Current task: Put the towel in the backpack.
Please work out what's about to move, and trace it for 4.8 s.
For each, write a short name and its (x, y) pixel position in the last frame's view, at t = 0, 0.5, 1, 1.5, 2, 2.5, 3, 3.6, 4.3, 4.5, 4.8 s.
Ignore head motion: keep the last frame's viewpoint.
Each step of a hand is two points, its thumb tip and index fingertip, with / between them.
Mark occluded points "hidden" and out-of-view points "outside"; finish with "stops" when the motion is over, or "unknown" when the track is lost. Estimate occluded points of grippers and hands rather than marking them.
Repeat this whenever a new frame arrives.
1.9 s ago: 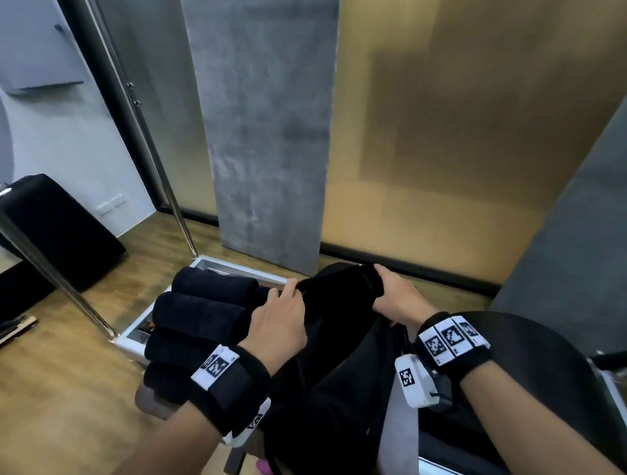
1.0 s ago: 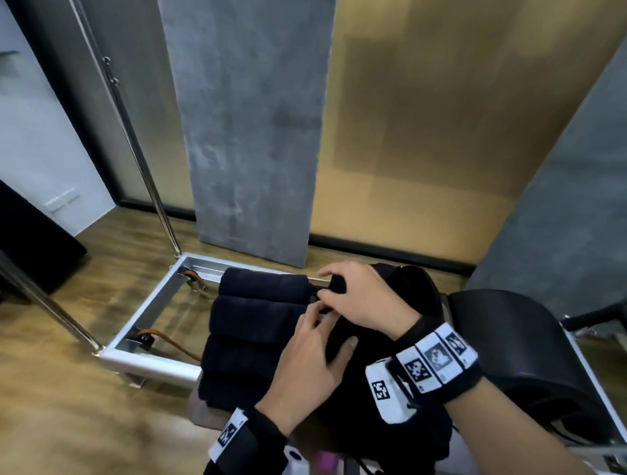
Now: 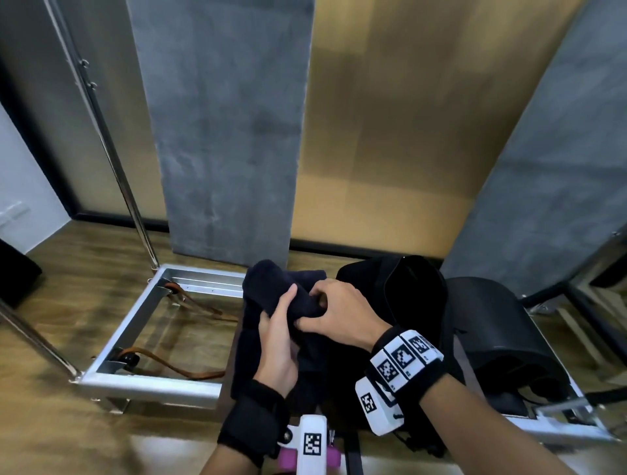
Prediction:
black backpack: (397, 338) (397, 338) (409, 353) (411, 339) (411, 332) (409, 339) (414, 339) (399, 345) stops
rolled navy towel: (284, 294) (345, 277) (429, 300) hidden hidden hidden hidden hidden hidden hidden hidden
rolled navy towel: (302, 280) (302, 280) (302, 280) (302, 280) (302, 280) (302, 280) (302, 280) (280, 284) (297, 261) (341, 264) (405, 268)
left hand: (296, 291)/(293, 293) (360, 260)/(364, 267) (404, 312)/(395, 302) (379, 311)/(382, 272) (377, 301)/(373, 261) (380, 306)/(374, 267) (416, 293)/(403, 271) (284, 297)/(293, 305) (307, 245)/(314, 259) (352, 240)/(353, 248) (407, 236)/(407, 257)
right hand: (293, 327)/(312, 311) (360, 260)/(347, 263) (429, 282)/(430, 296) (380, 285)/(387, 277) (367, 296)/(360, 278) (369, 304)/(380, 278) (388, 293)/(387, 291) (305, 304)/(301, 276) (310, 278)/(326, 267) (352, 263)/(358, 240) (406, 265)/(401, 227)

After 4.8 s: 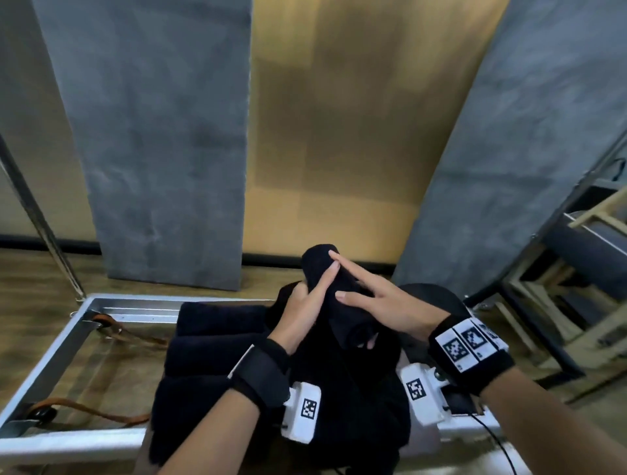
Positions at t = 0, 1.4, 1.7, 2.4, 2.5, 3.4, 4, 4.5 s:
black backpack: (343, 382) (349, 365) (347, 373) (338, 374) stops
rolled navy towel: (194, 400) (194, 400) (194, 400) (197, 405) (196, 405) (212, 386) (214, 397) (217, 396)
loosely rolled navy towel: (184, 447) (184, 447) (184, 447) (184, 447) (184, 447) outside outside outside
left hand: (336, 261)/(342, 281) (320, 336)/(330, 295) (332, 322)/(320, 300) (210, 402)/(219, 422) (203, 399)/(215, 413) (197, 435)/(163, 449) (213, 444)/(192, 434) (183, 474)/(185, 461)
right hand: (337, 293)/(331, 251) (342, 336)/(334, 308) (348, 293)/(347, 295) (222, 421)/(230, 388) (215, 427)/(229, 398) (223, 391)/(242, 380) (225, 399)/(245, 391) (229, 398)/(248, 390)

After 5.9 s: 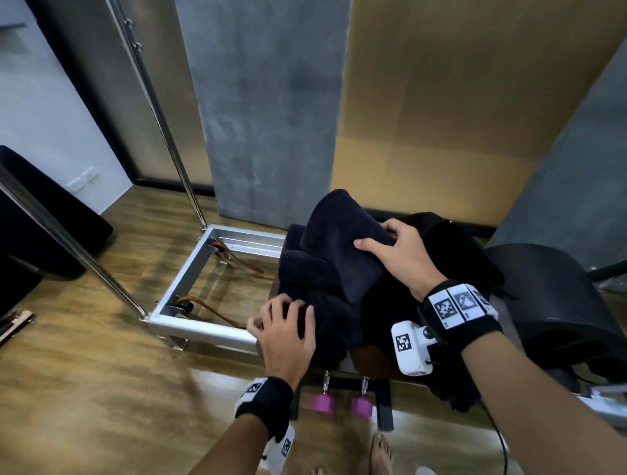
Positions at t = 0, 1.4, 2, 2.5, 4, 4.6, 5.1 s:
black backpack: (431, 299) (431, 299) (449, 298) (446, 299) (435, 299) (435, 299) (453, 299)
rolled navy towel: (348, 243) (471, 236) hidden hidden hidden hidden hidden
rolled navy towel: (309, 269) (309, 269) (309, 269) (309, 269) (321, 252) (432, 219) (454, 267)
loosely rolled navy towel: (315, 328) (290, 332) stops
left hand: (307, 313)/(302, 311) (460, 206)/(454, 220) (417, 253)/(426, 235) (430, 251)/(430, 230) (330, 230)/(345, 237) (449, 189)/(454, 207) (419, 253)/(425, 238)
right hand: (355, 242)/(370, 241) (478, 223)/(479, 192) (438, 246)/(443, 225) (424, 264)/(418, 239) (324, 255)/(344, 244) (463, 195)/(436, 212) (461, 243)/(466, 264)

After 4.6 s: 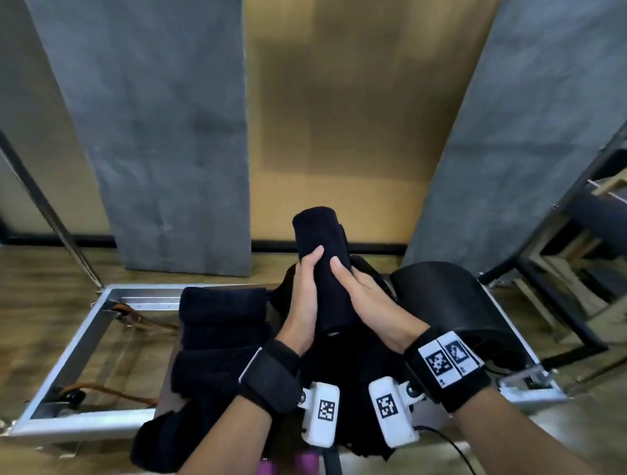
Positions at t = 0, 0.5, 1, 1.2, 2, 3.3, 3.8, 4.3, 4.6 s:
black backpack: (343, 357) (353, 353) (360, 342) (360, 340) (319, 362) (319, 362) (350, 358) (357, 345) (353, 345)
rolled navy towel: (325, 269) (359, 310) hidden hidden hidden hidden hidden hidden hidden
rolled navy towel: (223, 306) (223, 306) (223, 306) (223, 306) (223, 306) (304, 276) (369, 310) (339, 270) (333, 270)
left hand: (327, 246)/(341, 258) (320, 304)/(325, 287) (317, 303)/(325, 270) (314, 301)/(320, 269) (232, 317)/(239, 316) (285, 255)/(300, 265) (323, 309)/(321, 280) (318, 314)/(329, 274) (318, 312)/(332, 280)
right hand: (340, 252)/(325, 265) (355, 290)/(363, 310) (316, 296)/(334, 287) (312, 304)/(333, 285) (243, 291)/(241, 282) (299, 264)/(308, 244) (356, 284)/(353, 271) (322, 283)/(336, 260) (321, 294)/(327, 275)

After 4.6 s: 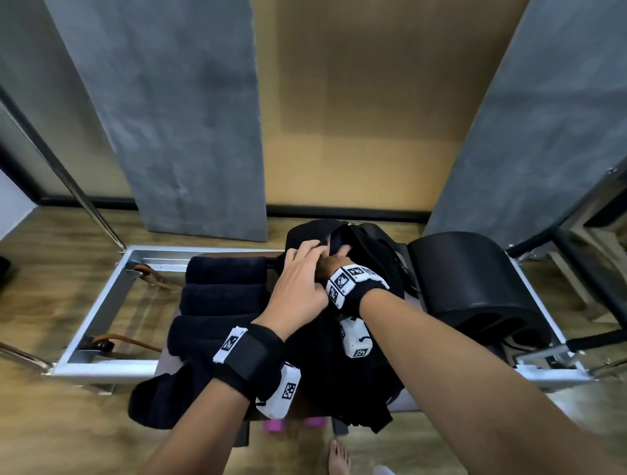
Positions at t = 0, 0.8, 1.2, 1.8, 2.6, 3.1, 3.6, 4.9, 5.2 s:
black backpack: (345, 323) (345, 319) (360, 311) (357, 321) (361, 308) (361, 308) (361, 308) (356, 318) (354, 314)
rolled navy towel: (208, 335) (208, 335) (208, 335) (208, 335) (208, 335) (214, 339) (217, 299) (391, 264) (388, 245)
loosely rolled navy towel: (174, 392) (174, 392) (174, 392) (174, 392) (174, 392) (184, 406) (202, 376) (208, 365) (208, 365)
left hand: (311, 286)/(328, 252) (332, 289)/(344, 273) (346, 287)/(358, 270) (358, 277)/(356, 255) (196, 363)/(192, 377) (219, 384)/(194, 382) (223, 343)/(214, 338) (364, 287)/(359, 281) (359, 299)/(357, 267)
right hand: (320, 265)/(329, 245) (392, 289)/(385, 269) (425, 242)/(415, 220) (376, 240)/(373, 221) (223, 338)/(227, 320) (231, 356)/(239, 332) (228, 309)/(241, 295) (385, 249)/(395, 268) (380, 245)/(392, 256)

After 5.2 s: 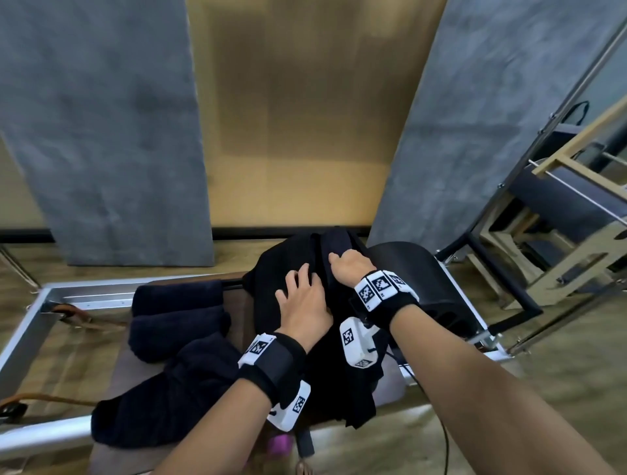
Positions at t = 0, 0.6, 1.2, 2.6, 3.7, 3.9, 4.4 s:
black backpack: (315, 323) (317, 326) (321, 330) (318, 329) (302, 310) stops
rolled navy towel: (340, 257) (339, 265) (322, 281) hidden hidden hidden hidden
rolled navy towel: (178, 333) (178, 333) (178, 333) (178, 333) (176, 329) (177, 328) (173, 277)
left hand: (320, 308)/(315, 278) (308, 291)/(304, 281) (293, 284)/(295, 276) (326, 342)/(313, 303) (163, 345)/(172, 345) (168, 337)/(180, 343) (180, 256)/(205, 264)
right hand: (334, 257)/(345, 266) (326, 274)/(356, 272) (330, 317)/(320, 288) (342, 335)/(344, 329) (202, 340)/(200, 313) (198, 342)/(204, 316) (186, 287)/(206, 282)

